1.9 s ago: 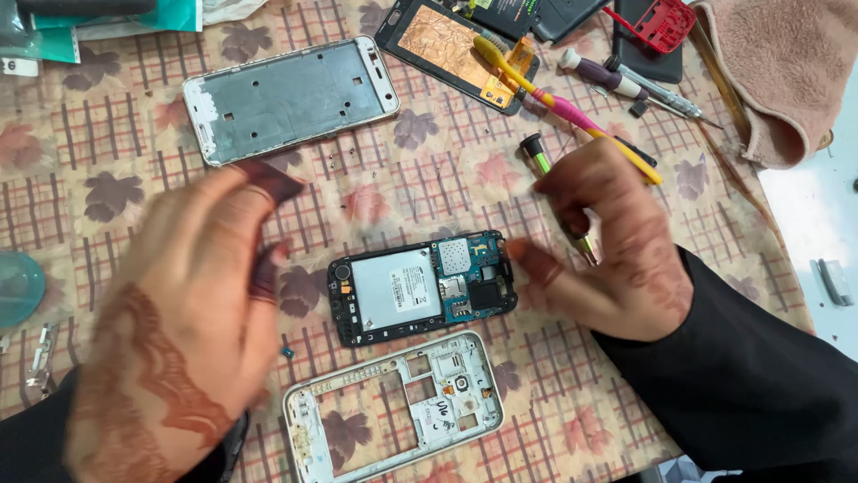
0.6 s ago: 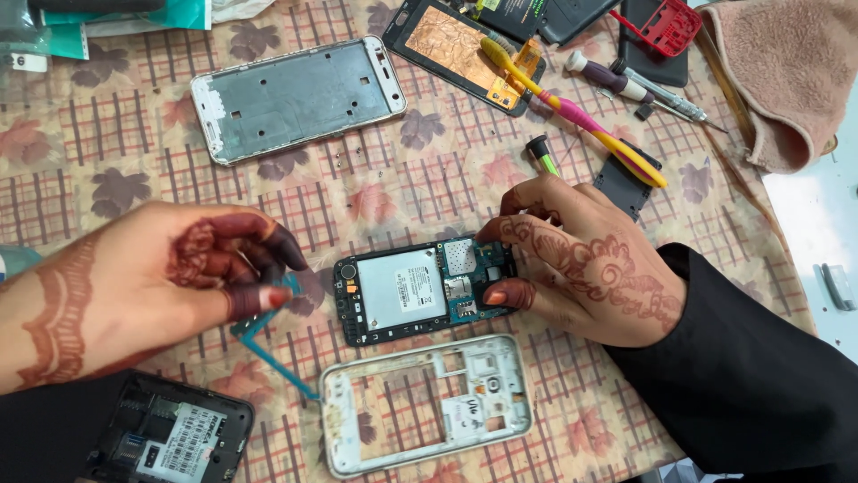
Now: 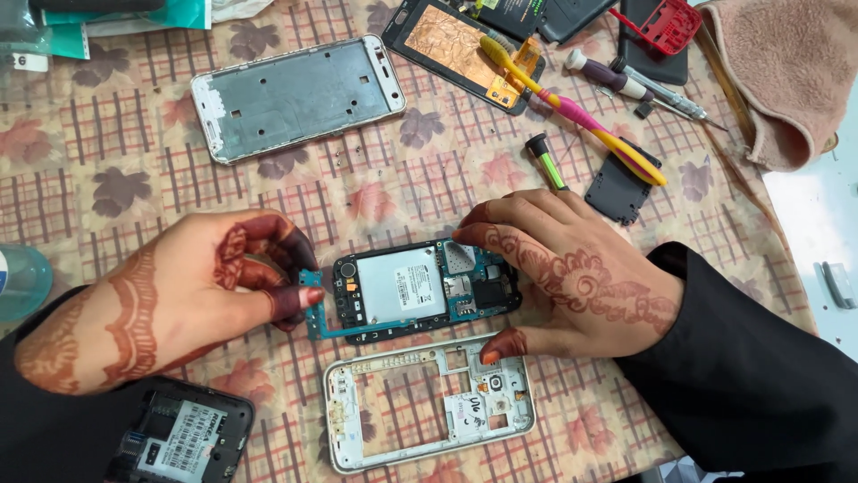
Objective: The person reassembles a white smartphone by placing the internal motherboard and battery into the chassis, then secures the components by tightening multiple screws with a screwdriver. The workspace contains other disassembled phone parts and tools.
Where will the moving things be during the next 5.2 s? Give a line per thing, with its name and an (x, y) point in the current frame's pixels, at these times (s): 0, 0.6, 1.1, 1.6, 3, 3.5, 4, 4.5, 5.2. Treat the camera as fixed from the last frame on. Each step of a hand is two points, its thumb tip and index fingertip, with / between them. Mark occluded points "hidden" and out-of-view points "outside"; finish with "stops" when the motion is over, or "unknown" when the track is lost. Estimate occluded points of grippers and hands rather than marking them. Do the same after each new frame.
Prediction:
teal L-shaped circuit board: (320, 326) (358, 326) (357, 323) (352, 324) (346, 331) (351, 328) stops
left hand: (307, 299)/(306, 273) (346, 302)/(344, 271) (350, 295)/(336, 247) (352, 345)/(320, 268) (347, 365)/(329, 290) (340, 377)/(324, 284) (334, 379)/(329, 296) (312, 356)/(325, 287) (319, 340)/(334, 305)
right hand: (492, 369)/(461, 233) (492, 364)/(463, 236) (491, 365)/(462, 239) (491, 362)/(462, 240) (492, 363)/(461, 240) (482, 370)/(437, 295) (485, 386)/(441, 324) (490, 394)/(439, 337) (490, 391)/(441, 338)

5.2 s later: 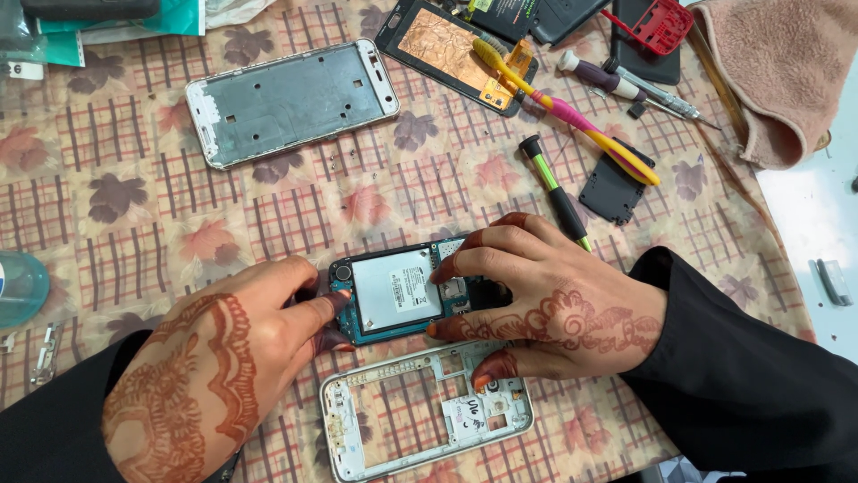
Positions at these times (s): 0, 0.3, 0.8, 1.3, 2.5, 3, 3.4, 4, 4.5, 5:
teal motherboard: (456, 290) (458, 290) (459, 291) (459, 292) (455, 291) (455, 292) (457, 291) (459, 292) (466, 292) (472, 283)
left hand: (315, 342)/(330, 308) (314, 340)/(333, 306) (301, 346)/(336, 309) (281, 352)/(314, 326) (263, 397)/(298, 303) (273, 377)/(300, 306) (256, 356)/(298, 302) (259, 393)/(285, 315) (313, 325)/(327, 276) (359, 352)/(341, 254)
right hand: (486, 392)/(436, 340) (486, 392)/(438, 340) (487, 390)/(434, 343) (487, 390)/(433, 343) (485, 391)/(429, 340) (485, 392)/(429, 342) (487, 395)/(432, 341) (489, 392)/(434, 341) (479, 349)/(443, 258) (513, 427)/(447, 239)

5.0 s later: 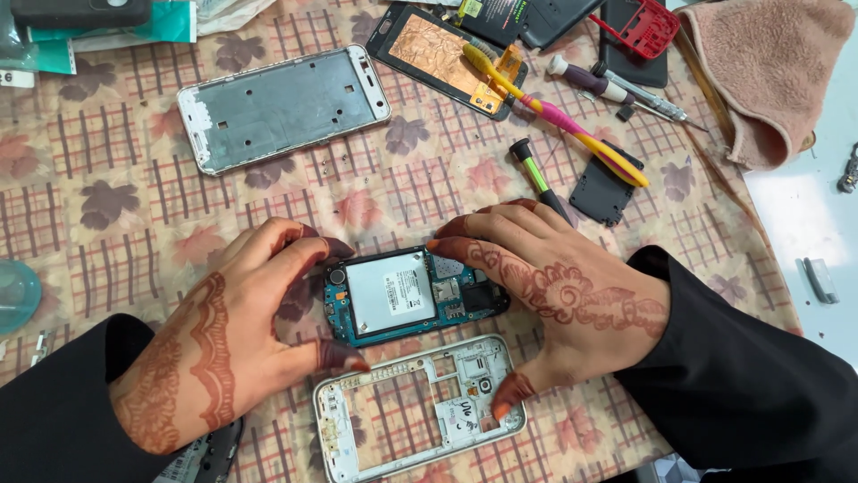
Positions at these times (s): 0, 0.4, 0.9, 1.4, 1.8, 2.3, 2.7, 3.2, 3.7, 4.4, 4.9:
teal L-shaped circuit board: (346, 330) (346, 330) hidden hidden hidden (346, 342) (349, 354) (343, 323) (343, 319) stops
left hand: (352, 353)/(334, 257) (361, 351)/(330, 251) (340, 358)/(401, 317) (342, 355)/(408, 338) (360, 360)/(400, 339) (344, 323)/(355, 239) (332, 330)/(356, 260) (331, 299)/(332, 257) (333, 301)/(336, 252) (356, 326)/(342, 241) (353, 328)/(342, 247)
right hand: (503, 425)/(436, 240) (473, 343)/(452, 201) (473, 331)/(445, 218) (478, 331)/(446, 224) (479, 324)/(448, 254) (486, 322)/(451, 252) (488, 292)/(470, 228) (486, 286)/(476, 220) (484, 297)/(468, 223) (473, 313)/(456, 232) (469, 325)/(450, 227)

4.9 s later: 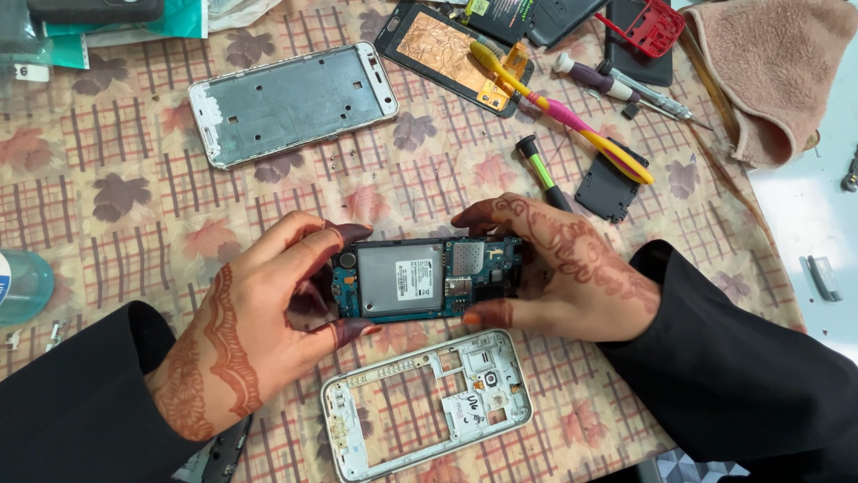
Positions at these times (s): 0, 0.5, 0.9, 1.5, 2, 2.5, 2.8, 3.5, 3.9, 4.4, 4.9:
black phone chassis with silver plate: (426, 278) (439, 281) (445, 289) (439, 398) (445, 419) (439, 402) (375, 271) (375, 217) (352, 221) (401, 273) (419, 278)
teal L-shaped circuit board: (351, 307) (363, 304) hidden hidden hidden hidden hidden hidden (287, 294) (332, 327) (348, 325)
white phone midframe with cutouts: (425, 405) (425, 405) (425, 405) (425, 405) (425, 405) (425, 405) (425, 405) (416, 335) (426, 344) stops
teal motherboard: (479, 275) (493, 273) (507, 278) (511, 358) (516, 449) (516, 449) (516, 449) (456, 333) (515, 266) (510, 238) (479, 258)
left hand: (359, 323)/(349, 242) (335, 309)/(346, 253) (349, 325)/(348, 294) (335, 458)/(332, 443) (333, 463)/(348, 445) (331, 440)/(335, 425) (281, 363)/(272, 344) (274, 327)/(261, 309) (260, 306)/(239, 281) (292, 301)/(291, 282) (322, 299)/(329, 278)
right hand: (476, 321)/(457, 223) (466, 319)/(468, 230) (479, 310)/(491, 267) (501, 385)/(492, 365) (690, 456)/(543, 333) (696, 448)/(539, 299) outside/(553, 430) (481, 369)/(453, 315) (557, 223)/(553, 201) (561, 201)/(543, 184) (532, 229)/(502, 211)

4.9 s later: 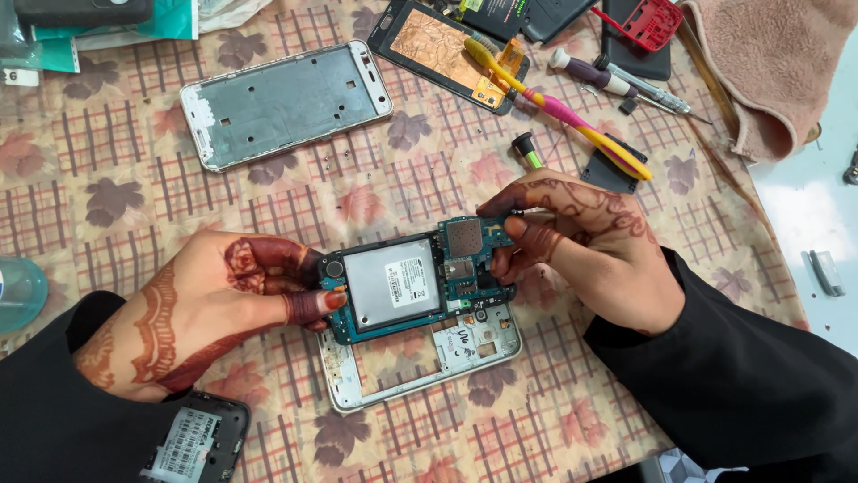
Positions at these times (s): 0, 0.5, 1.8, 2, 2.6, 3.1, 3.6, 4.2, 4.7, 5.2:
black phone chassis with silver plate: (416, 279) (419, 276) (423, 279) (422, 282) (410, 332) (416, 347) (422, 341) (430, 337) (433, 328) (426, 324)
white phone midframe with cutouts: (418, 345) (418, 345) (418, 345) (418, 345) (418, 345) (418, 345) (418, 345) (423, 343) (431, 327) (424, 322)
left hand: (319, 301)/(326, 281) (328, 302)/(335, 280) (334, 301)/(334, 279) (335, 308)/(336, 285) (313, 403)/(321, 373) (341, 442)/(334, 418) (373, 451)/(399, 394) (371, 429)/(414, 365) (354, 399)/(387, 290) (391, 372)/(385, 292)
right hand: (528, 228)/(498, 210) (492, 261)/(487, 223) (492, 257)/(483, 222) (492, 262)/(485, 223) (506, 312)/(485, 305) (502, 338)/(483, 333) (511, 356)/(487, 342) (510, 378)/(481, 342) (496, 368)/(449, 263) (485, 338)/(447, 255)

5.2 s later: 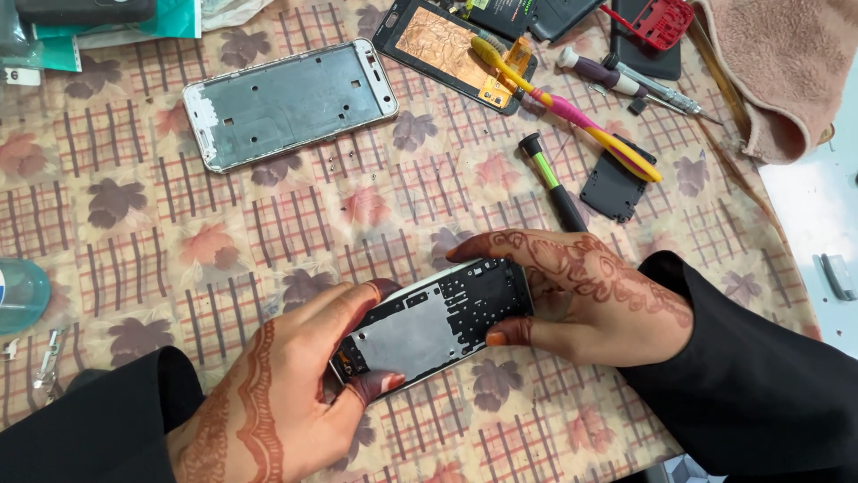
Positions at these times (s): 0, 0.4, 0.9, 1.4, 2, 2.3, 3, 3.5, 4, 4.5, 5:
black phone chassis with silver plate: (432, 326) (432, 328) (434, 316) (453, 318) (449, 261) (455, 275) (445, 313) (450, 325) (453, 323) (459, 344) hidden
white phone midframe with cutouts: (432, 326) (430, 329) (433, 317) (451, 317) (445, 261) (451, 274) (440, 312) (444, 324) (447, 325) (452, 347) (428, 314)
left hand: (395, 374)/(389, 293) (407, 362)/(386, 291) (402, 348)/(377, 300) (389, 345)/(359, 330) (398, 337)/(386, 311) (389, 327)/(384, 311) (415, 359)/(407, 330) (421, 362)/(395, 358) (397, 317)/(355, 387) (415, 331)/(347, 409) (346, 357)/(365, 310)
right hand: (491, 341)/(453, 257) (486, 330)/(458, 264) (495, 303)/(474, 224) (513, 294)/(522, 258) (524, 243)/(532, 205) (503, 295)/(496, 233) (488, 333)/(478, 260) (493, 343)/(484, 294) (500, 283)/(489, 271) (504, 294)/(495, 281) (507, 317)/(490, 285)

